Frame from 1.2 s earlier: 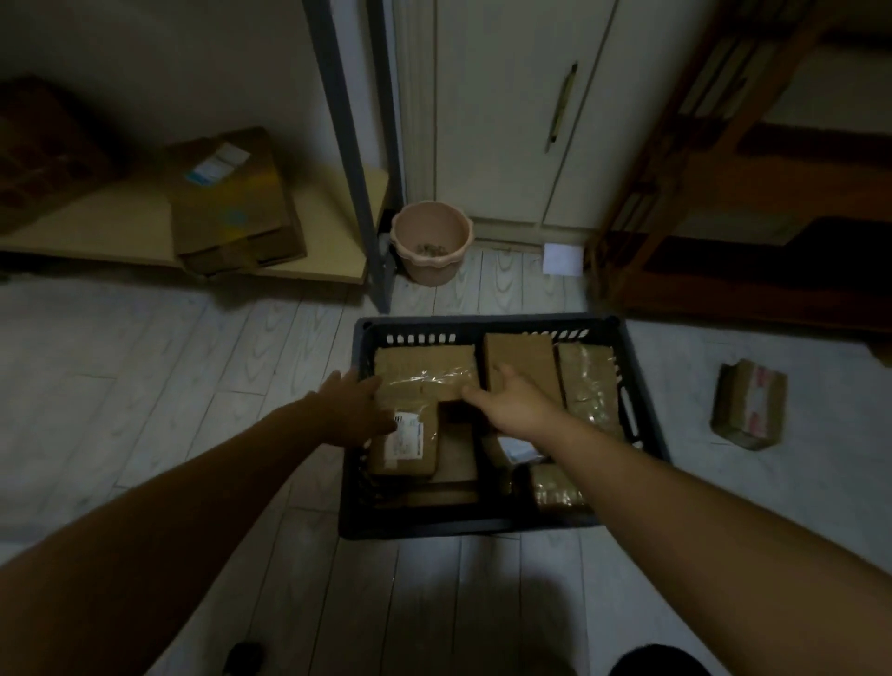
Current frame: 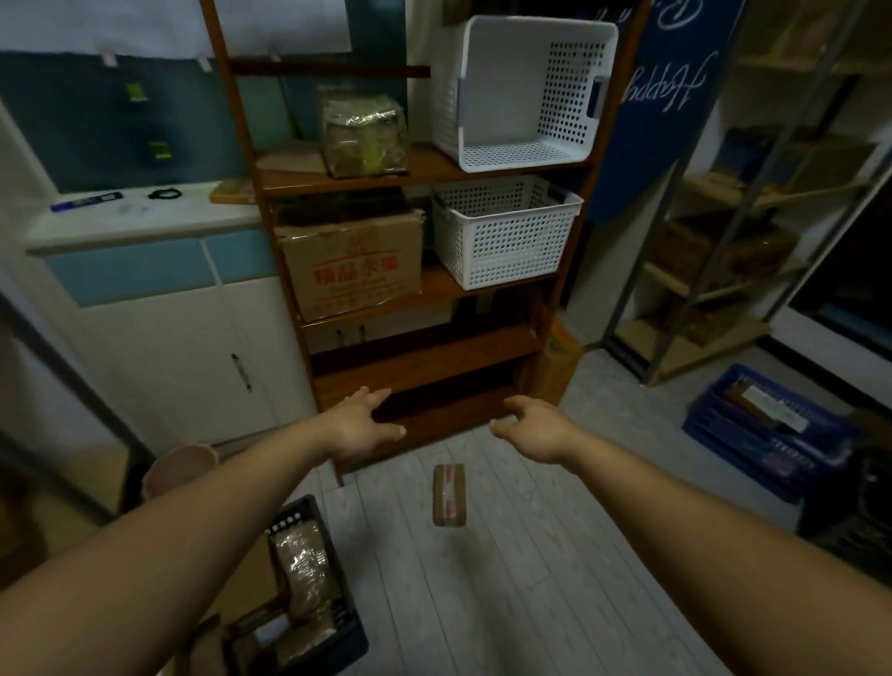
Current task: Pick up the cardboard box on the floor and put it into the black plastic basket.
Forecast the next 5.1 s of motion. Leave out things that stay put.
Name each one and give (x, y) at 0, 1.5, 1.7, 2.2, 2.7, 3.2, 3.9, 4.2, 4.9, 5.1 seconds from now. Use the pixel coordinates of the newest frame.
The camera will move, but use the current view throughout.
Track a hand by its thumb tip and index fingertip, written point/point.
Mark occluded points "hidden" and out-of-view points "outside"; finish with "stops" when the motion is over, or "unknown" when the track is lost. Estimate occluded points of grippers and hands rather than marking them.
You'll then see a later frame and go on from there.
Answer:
small cardboard box with red-and-white tape: (449, 495) (450, 490) (449, 490) (427, 408) (354, 362) (142, 475) (71, 527) (97, 597) (163, 603) (162, 605)
left hand: (407, 426)/(390, 385) (453, 503)/(444, 505) (448, 502)/(438, 496) (424, 427)/(403, 414) (324, 384)/(313, 354) (70, 509)/(39, 486) outside (37, 636)/(40, 606) (137, 626)/(127, 602) (138, 624)/(129, 604)
right hand: (486, 417)/(506, 392) (456, 508)/(456, 507) (451, 501)/(458, 489) (440, 411)/(445, 385) (391, 319)/(383, 306) (192, 436)/(211, 414) (117, 511)/(139, 460) (120, 602)/(146, 548) (182, 598)/(190, 570) (181, 607)/(186, 578)

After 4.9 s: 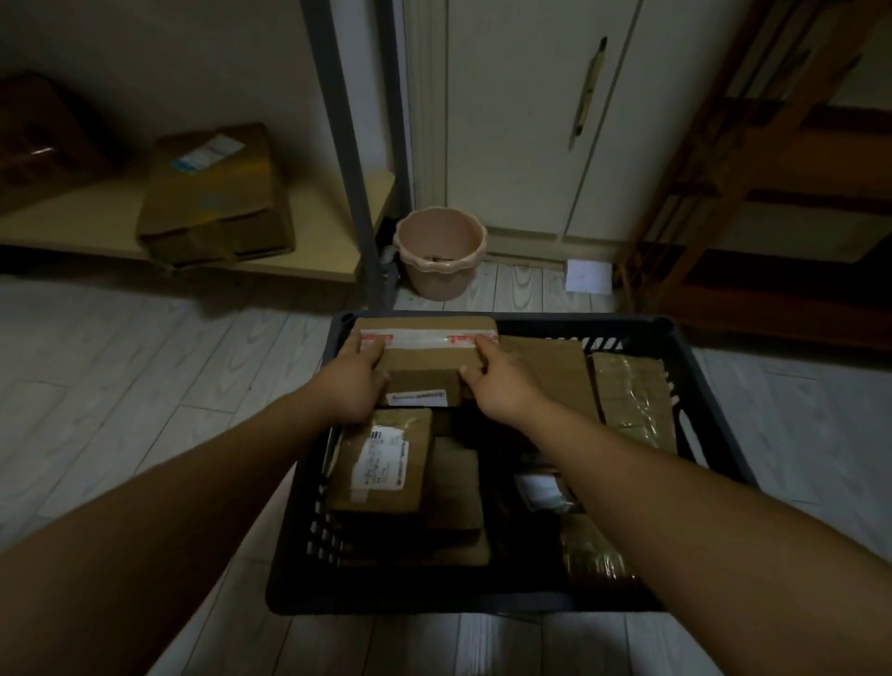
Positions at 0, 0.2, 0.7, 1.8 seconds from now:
left hand: (390, 367)/(382, 328) (394, 365)/(383, 333) (392, 374)/(377, 332) (352, 386)/(326, 338)
right hand: (461, 361)/(474, 330) (455, 376)/(466, 339) (435, 398)/(461, 347) (528, 360)/(557, 324)

